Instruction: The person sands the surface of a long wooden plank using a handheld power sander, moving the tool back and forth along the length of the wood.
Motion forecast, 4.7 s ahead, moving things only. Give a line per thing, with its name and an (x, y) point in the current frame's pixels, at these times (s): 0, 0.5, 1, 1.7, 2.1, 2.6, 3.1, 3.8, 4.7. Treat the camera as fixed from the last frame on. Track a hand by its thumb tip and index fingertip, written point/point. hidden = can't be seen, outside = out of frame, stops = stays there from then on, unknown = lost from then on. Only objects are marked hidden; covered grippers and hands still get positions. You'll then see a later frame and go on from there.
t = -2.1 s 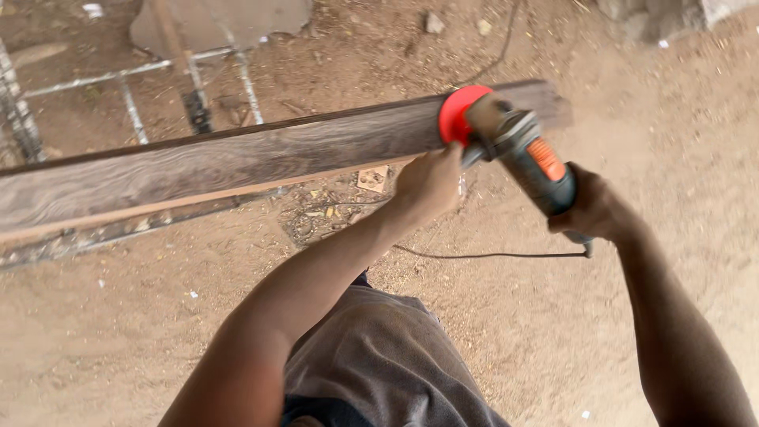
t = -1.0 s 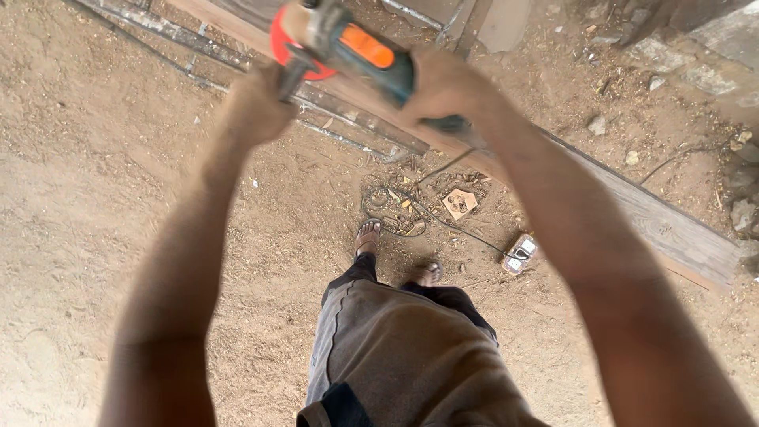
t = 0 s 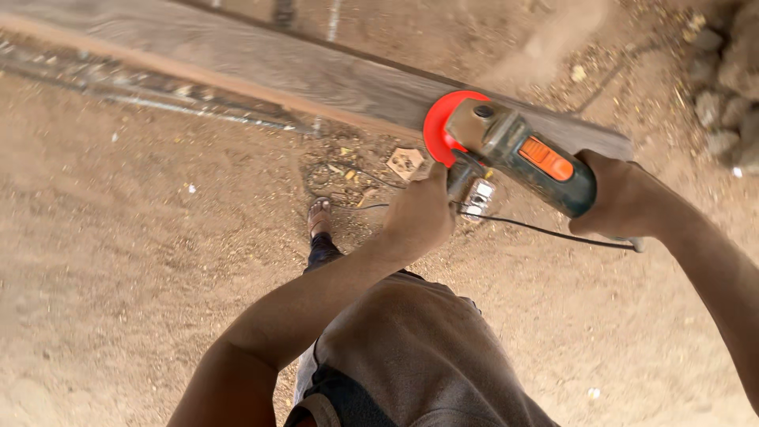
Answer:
angle grinder sander with red disc: (515, 148) (648, 209) (570, 171) (634, 203) (629, 190) (588, 202) (589, 216) (353, 120) (649, 209)
left hand: (448, 204)/(439, 175) (556, 208)/(566, 195) (493, 186)/(501, 160) (552, 191)/(562, 171) (547, 181)/(561, 161) (514, 186)/(534, 162) (513, 201)/(526, 173) (292, 169)/(289, 154) (570, 207)/(569, 198)
right hand: (575, 229)/(575, 172) (638, 299)/(657, 258) (586, 263)/(603, 219) (609, 293)/(632, 265) (601, 283)/(623, 256) (566, 292)/(593, 263) (573, 299)/(595, 268) (418, 214)/(426, 159) (652, 290)/(665, 250)

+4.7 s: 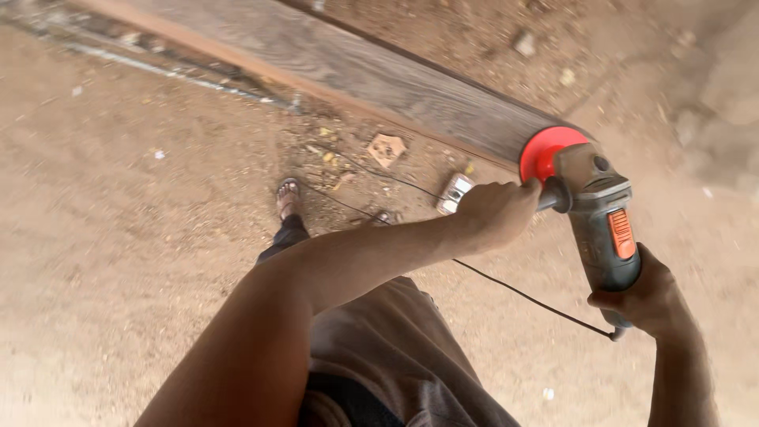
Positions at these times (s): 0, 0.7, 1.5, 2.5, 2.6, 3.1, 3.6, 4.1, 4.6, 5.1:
angle grinder sander with red disc: (596, 213) (254, 23) outside (581, 184) (603, 211) (389, 115) (568, 206) (548, 185) (578, 231) outside
left hand: (520, 205)/(520, 195) (188, 91)/(183, 73) (59, 15)/outside (494, 198)/(496, 180) (517, 209)/(518, 193) (323, 159)/(321, 127) (475, 214)/(489, 191) (467, 189)/(472, 167) (492, 213)/(505, 190) outside
right hand: (593, 295)/(610, 257) (329, 109)/(333, 47) outside (591, 276)/(606, 229) (597, 303)/(618, 256) (444, 214)/(455, 164) (572, 304)/(589, 251) (548, 280)/(572, 241) (553, 311)/(586, 280) (167, 5)/outside

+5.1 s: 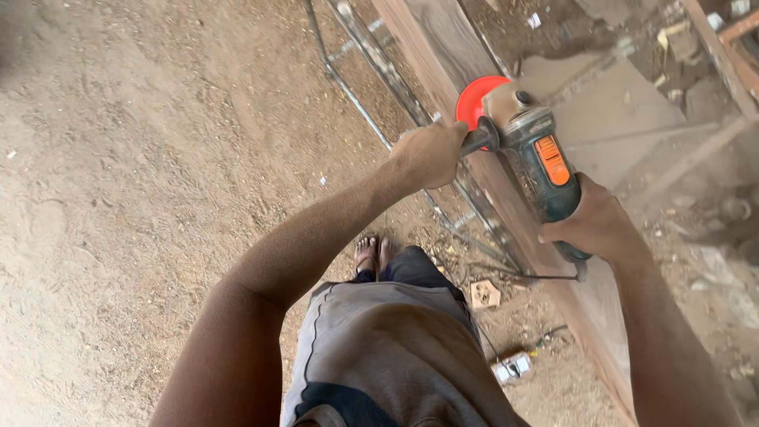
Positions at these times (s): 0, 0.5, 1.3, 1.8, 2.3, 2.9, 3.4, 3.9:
angle grinder sander with red disc: (531, 145) outside outside (467, 76) (584, 274) outside outside outside
left hand: (448, 158)/(457, 144) (373, 26)/(378, 11) outside (384, 87)/(393, 60) (503, 262)/(519, 234) (630, 391)/(642, 377) outside outside
right hand: (546, 236)/(564, 189) (489, 75)/(499, 32) outside (474, 162)/(506, 125) (574, 370)/(598, 330) outside outside outside

